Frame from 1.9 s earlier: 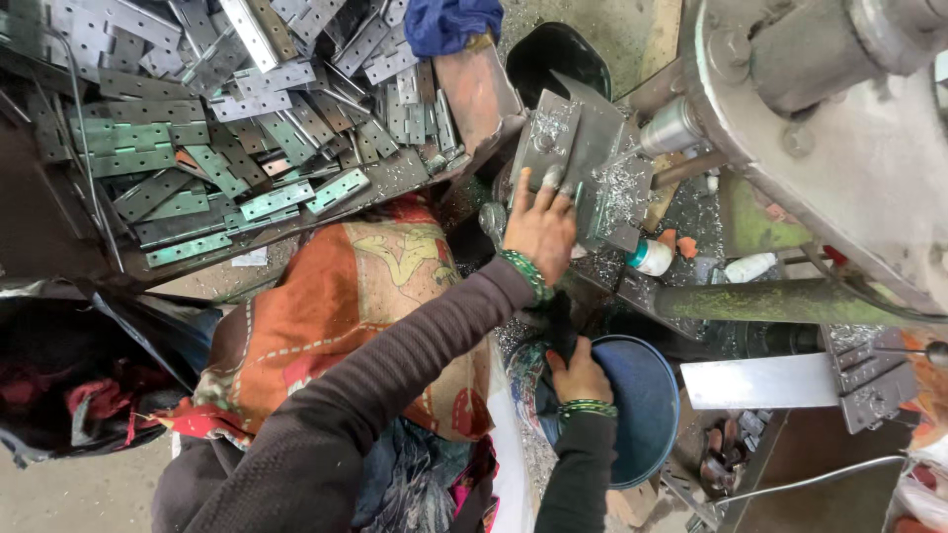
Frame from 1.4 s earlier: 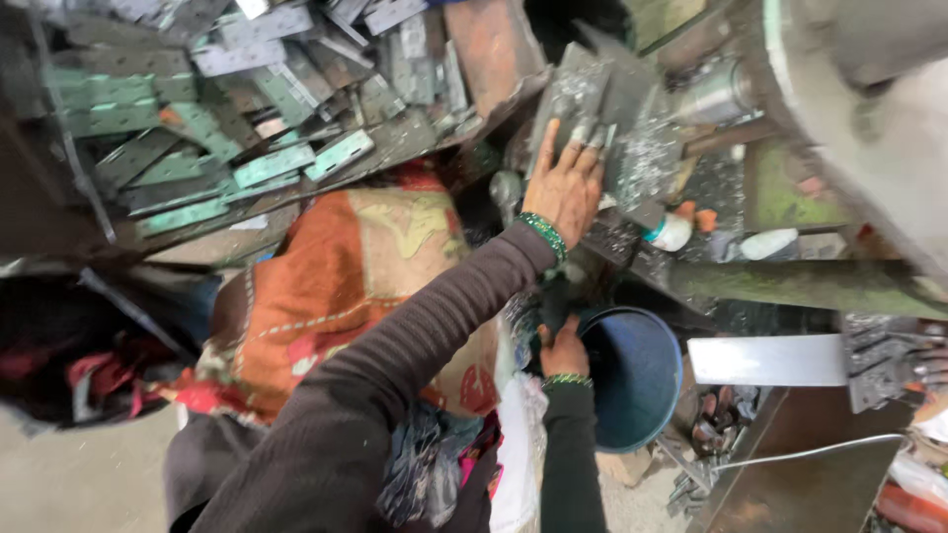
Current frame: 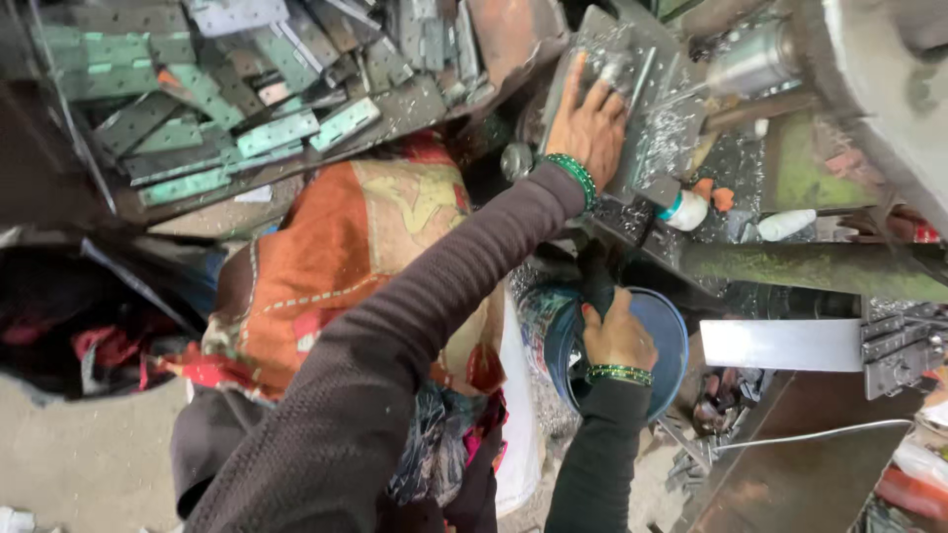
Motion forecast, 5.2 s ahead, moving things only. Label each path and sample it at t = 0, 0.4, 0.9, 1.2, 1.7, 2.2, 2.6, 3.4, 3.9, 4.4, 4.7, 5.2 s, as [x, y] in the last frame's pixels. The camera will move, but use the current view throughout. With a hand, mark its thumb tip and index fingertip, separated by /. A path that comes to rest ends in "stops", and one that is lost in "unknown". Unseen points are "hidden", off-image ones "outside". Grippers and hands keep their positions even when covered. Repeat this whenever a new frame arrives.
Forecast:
black-wrapped drill press lever handle: [597, 281] [574, 285] [558, 284] [582, 287] [581, 282] [579, 283] [577, 285] [568, 294] [570, 294] [570, 299] [570, 311] [591, 287]
steel hinge with holes: [630, 86] [630, 80] [637, 79] [644, 50] [400, 110] [146, 67] [100, 78] stops
steel hinge with holes: [206, 95] [206, 95] [206, 95] [206, 95] [206, 95] [200, 94] [195, 93] [469, 156] [604, 202] [613, 188] [622, 204] [614, 144]
left hand: [614, 138]/[619, 107] [613, 139]/[614, 112] [613, 148]/[615, 124] [628, 136]/[635, 100] [412, 141]/[415, 109] [224, 92]/[173, 45] [250, 122]/[144, 77] [438, 164]/[467, 131] [585, 246]/[615, 219] [604, 235]/[623, 207] [606, 262]/[633, 224] [593, 185]/[603, 150]
right hand: [589, 313]/[617, 298] [562, 309]/[596, 291] [549, 306]/[579, 294] [572, 312]/[605, 296] [568, 303]/[597, 290] [565, 301]/[597, 287] [561, 304]/[591, 290] [554, 315]/[583, 301] [556, 313]/[585, 300] [556, 312]/[585, 302] [553, 312]/[586, 299] [577, 311]/[607, 301]

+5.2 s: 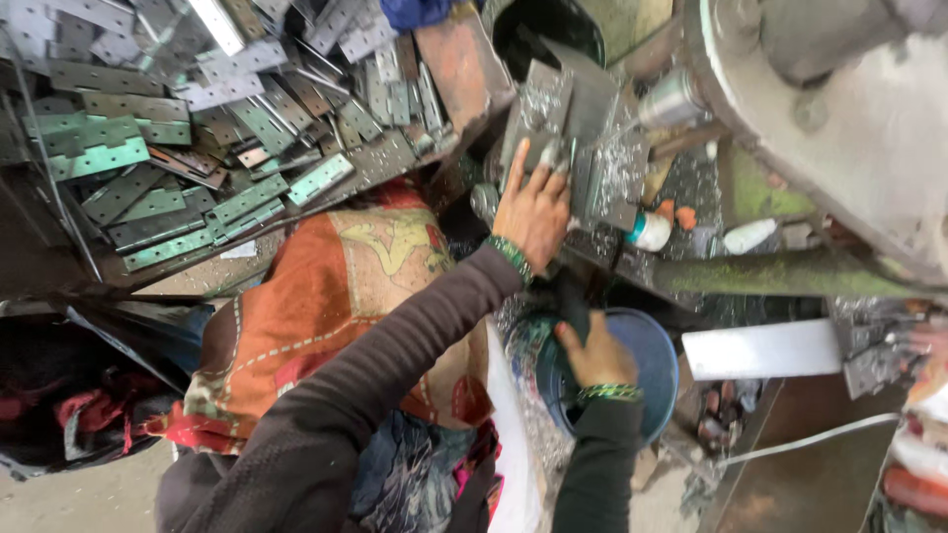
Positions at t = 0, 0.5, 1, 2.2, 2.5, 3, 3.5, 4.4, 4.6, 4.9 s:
black-wrapped drill press lever handle: [573, 306] [556, 314] [542, 313] [554, 318] [549, 316] [567, 314] [573, 308] [539, 321] [565, 318] [562, 312]
steel hinge with holes: [572, 169] [570, 167] [570, 168] [574, 144] [578, 132] [579, 131] [578, 134] [580, 131] [581, 126] [570, 206]
left hand: [558, 208]/[563, 176] [559, 209]/[559, 186] [561, 213]/[564, 188] [566, 190]/[566, 159] [568, 171]/[570, 143] [572, 176]/[572, 144] [569, 181]/[571, 149] [571, 150]/[578, 128] [571, 162]/[571, 129] [544, 241]/[562, 215]
right hand: [562, 330]/[590, 318] [545, 337]/[574, 322] [531, 327]/[563, 312] [544, 343]/[574, 323] [542, 337]/[574, 316] [558, 345]/[582, 325] [569, 341]/[591, 321] [530, 343]/[559, 328] [559, 345]/[583, 327] [553, 338]/[580, 325]

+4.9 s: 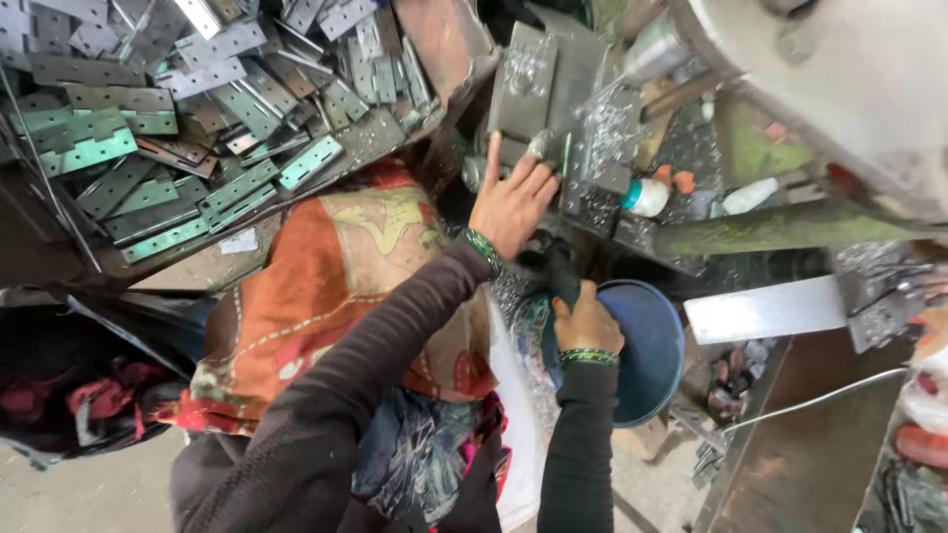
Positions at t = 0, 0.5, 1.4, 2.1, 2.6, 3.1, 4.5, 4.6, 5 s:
black-wrapped drill press lever handle: [563, 277] [561, 276] [543, 287] [565, 273] [547, 282] [545, 279] [569, 269] stops
steel hinge with holes: [563, 163] [579, 72] [558, 114] [557, 108] [557, 102] [560, 91] [301, 142] [177, 129] hidden
left hand: [540, 202]/[555, 174] [591, 147]/[586, 104] [550, 158]/[550, 145] [546, 162]/[547, 139] [558, 153]/[555, 124] [557, 142]/[551, 121] [329, 173]/[331, 143] [224, 157]/[203, 119] [93, 137]/[82, 119]
right hand: [555, 302]/[582, 288] [554, 300]/[583, 283] [528, 301]/[559, 286] [557, 303]/[586, 286] [538, 302]/[572, 285] [535, 299]/[563, 282] [563, 292]/[586, 271] stops

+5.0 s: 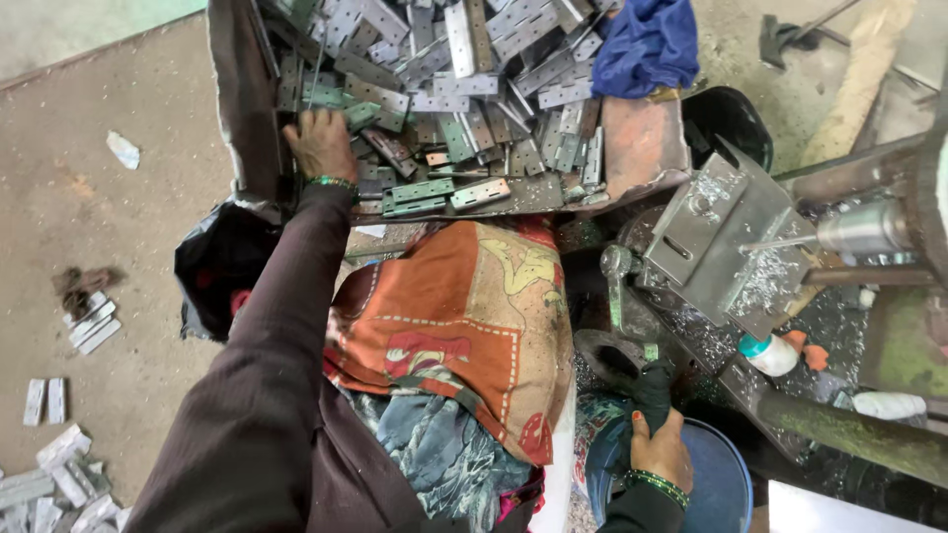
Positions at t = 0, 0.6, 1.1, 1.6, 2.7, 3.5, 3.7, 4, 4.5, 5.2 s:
black-wrapped drill press lever handle: [653, 397] [644, 404] [651, 401] [620, 398] [620, 396] [644, 401] [645, 400] [642, 401] [640, 403] [633, 403]
steel hinge with holes: [318, 118] [685, 270] [704, 277] [718, 254] [733, 230] [734, 237] [704, 301] [740, 321] [716, 276] [719, 255]
left hand: [341, 128]/[342, 114] [657, 281]/[667, 250] [682, 309]/[698, 287] [692, 293]/[702, 274] [712, 269]/[719, 241] [708, 300]/[720, 241] [666, 318]/[694, 300] [699, 304]/[727, 296] [689, 318]/[708, 288] [695, 292]/[702, 270]
right hand: [638, 415]/[668, 409] [627, 422]/[657, 419] [634, 422]/[662, 421] [602, 409]/[638, 411] [602, 409]/[638, 409] [628, 424]/[661, 420] [627, 420]/[659, 417] [624, 424]/[658, 421] [625, 418]/[657, 416] [615, 430]/[651, 428]

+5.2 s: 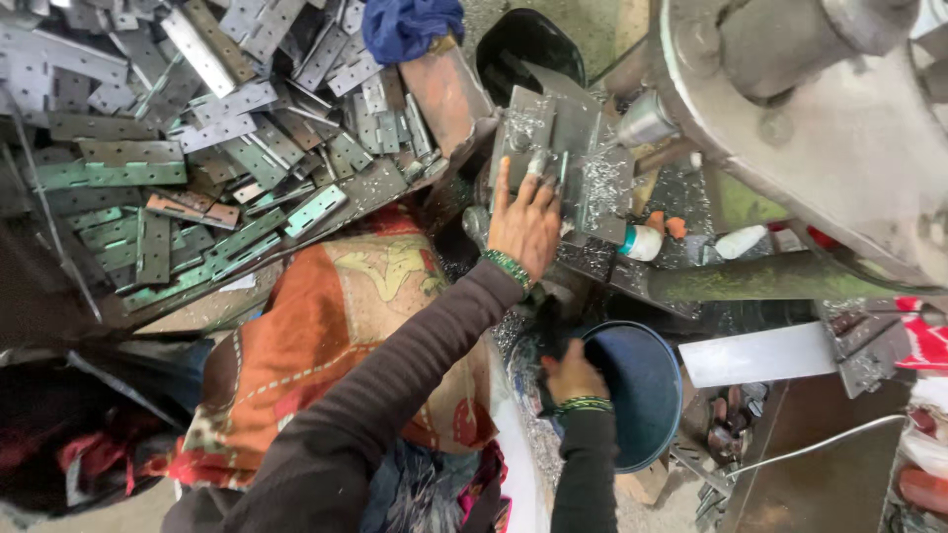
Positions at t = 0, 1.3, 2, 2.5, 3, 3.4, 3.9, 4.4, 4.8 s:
steel hinge with holes: [558, 178] [565, 138] [552, 140] [185, 205] hidden hidden hidden hidden hidden
left hand: [552, 220]/[551, 196] [558, 185]/[558, 160] [556, 199]/[564, 168] [246, 233]/[203, 198] [155, 246]/[136, 228] [189, 254]/[143, 227] [205, 253]/[153, 221] [175, 246]/[141, 222] [206, 246]/[162, 223]
right hand: [547, 363]/[575, 346] [558, 362]/[580, 345] [551, 355]/[577, 336] [549, 344]/[575, 325] [548, 347]/[573, 332] [547, 347]/[573, 332] stops

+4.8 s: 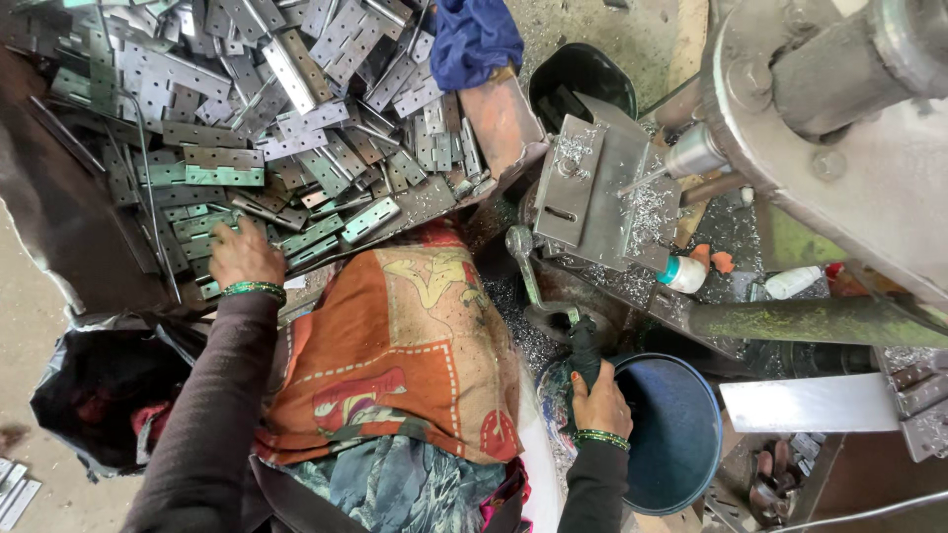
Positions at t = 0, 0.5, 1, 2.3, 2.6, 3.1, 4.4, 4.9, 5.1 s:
steel hinge with holes: hidden [225, 227] [238, 215] [247, 217] [454, 204] [598, 242] [597, 191] [601, 179] [599, 178]
left hand: [276, 249]/[243, 226] [239, 235]/[220, 219] [242, 207]/[228, 206] [260, 234]/[257, 218] [424, 222]/[450, 190] [557, 269]/[582, 254] [587, 235]/[590, 210] [594, 219]/[595, 190] [587, 218]/[590, 197]

